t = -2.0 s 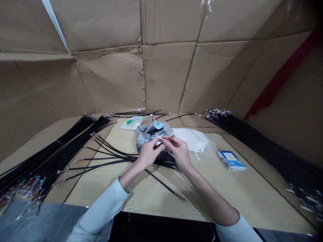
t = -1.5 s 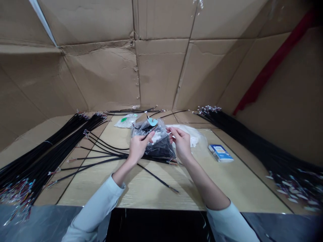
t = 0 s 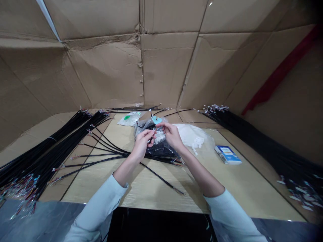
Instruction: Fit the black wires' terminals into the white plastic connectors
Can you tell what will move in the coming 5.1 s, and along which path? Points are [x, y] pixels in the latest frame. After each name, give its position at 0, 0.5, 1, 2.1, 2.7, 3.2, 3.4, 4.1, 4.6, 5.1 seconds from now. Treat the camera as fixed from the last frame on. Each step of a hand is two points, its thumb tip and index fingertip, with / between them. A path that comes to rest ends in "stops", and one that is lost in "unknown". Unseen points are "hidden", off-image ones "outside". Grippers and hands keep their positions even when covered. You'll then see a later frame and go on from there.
black cable with thin colored wire ends: [123, 151] [122, 150] [122, 151] [121, 150] [120, 148] [129, 143] [126, 133] [134, 103] [124, 136] [126, 146]
left hand: [157, 131]/[156, 133] [157, 132]/[156, 134] [157, 131]/[155, 132] [158, 132]/[156, 133] [158, 146]/[160, 138] [135, 146]/[134, 147] [129, 137]/[128, 135] [128, 105]/[129, 103] [117, 143]/[115, 143] [150, 130]/[149, 132]
right hand: [164, 128]/[156, 127] [159, 130]/[157, 131] [159, 130]/[157, 130] [160, 130]/[159, 132] [164, 126]/[163, 129] [181, 118]/[179, 119] [184, 117]/[182, 118] [188, 111]/[184, 112] [175, 118]/[173, 119] [170, 123]/[168, 124]

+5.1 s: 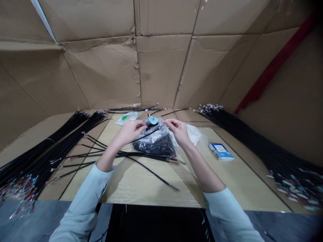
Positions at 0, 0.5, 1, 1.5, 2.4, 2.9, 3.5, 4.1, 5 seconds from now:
black cable with thin colored wire ends: [123, 145] [120, 152] [117, 156] [117, 157] [116, 157] [117, 158] [117, 159] [116, 163] [111, 168]
left hand: [145, 129]/[145, 131] [158, 132]/[160, 122] [161, 143]/[160, 129] [154, 137]/[156, 130] [152, 136]/[154, 130] [153, 136]/[154, 130] [155, 136]/[156, 132] [156, 135]/[158, 134] [156, 133]/[156, 135]
right hand: [165, 122]/[163, 123] [164, 125]/[162, 128] [155, 133]/[153, 135] [159, 130]/[157, 128] [156, 131]/[155, 132] [157, 129]/[155, 129] [159, 128]/[157, 130] [157, 133]/[156, 134] [162, 130]/[165, 125]

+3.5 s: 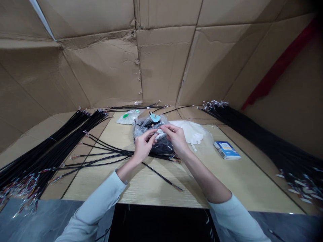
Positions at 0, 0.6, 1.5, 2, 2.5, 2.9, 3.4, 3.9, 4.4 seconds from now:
black cable with thin colored wire ends: [119, 158] [117, 163] [113, 168] [111, 172] stops
right hand: [161, 126]/[160, 128] [159, 131]/[158, 132] [165, 128]/[168, 123] [161, 130]/[160, 127] [160, 130]/[159, 126] [159, 131]/[159, 128] [160, 131]/[160, 129] [166, 130]/[162, 125] [157, 125]/[159, 120]

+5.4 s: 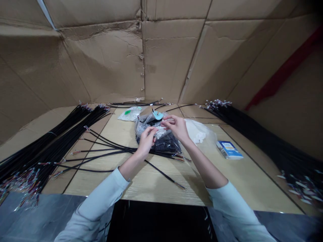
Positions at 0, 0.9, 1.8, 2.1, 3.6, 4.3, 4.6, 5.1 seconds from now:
small white plastic connector: [163, 121] [161, 126] [158, 128] stops
right hand: [161, 121]/[163, 120] [160, 126]/[160, 125] [160, 128]/[160, 127] [159, 129]/[160, 127] stops

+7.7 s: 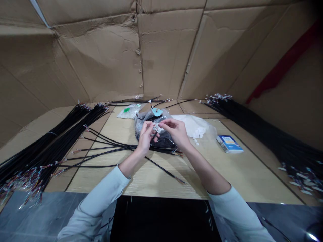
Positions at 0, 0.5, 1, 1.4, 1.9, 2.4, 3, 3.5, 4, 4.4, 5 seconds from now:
black cable with thin colored wire ends: [114, 165] [114, 166] [114, 166] [114, 165] [115, 165] [115, 165] [114, 166] [113, 165] [123, 157] stops
left hand: [155, 124]/[152, 126] [153, 122]/[151, 124] [154, 124]/[152, 125] [155, 124]/[153, 125] [157, 125]/[155, 127] [154, 123]/[151, 126] [154, 125]/[152, 127] [155, 124]/[153, 126] [160, 120]/[160, 121] stops
right hand: [159, 125]/[160, 125] [160, 124]/[161, 126] [160, 125]/[161, 124] [160, 125]/[160, 124] [158, 127]/[159, 127] [157, 127]/[156, 128] [157, 128]/[156, 128] [158, 129]/[154, 127] [158, 126]/[157, 126] stops

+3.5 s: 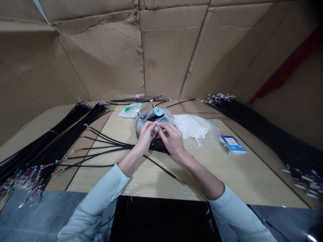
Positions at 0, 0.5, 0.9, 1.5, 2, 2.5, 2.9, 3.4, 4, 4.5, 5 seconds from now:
black cable with thin colored wire ends: [114, 165] [124, 157] stops
left hand: [157, 123]/[154, 126] [161, 120]/[161, 121] stops

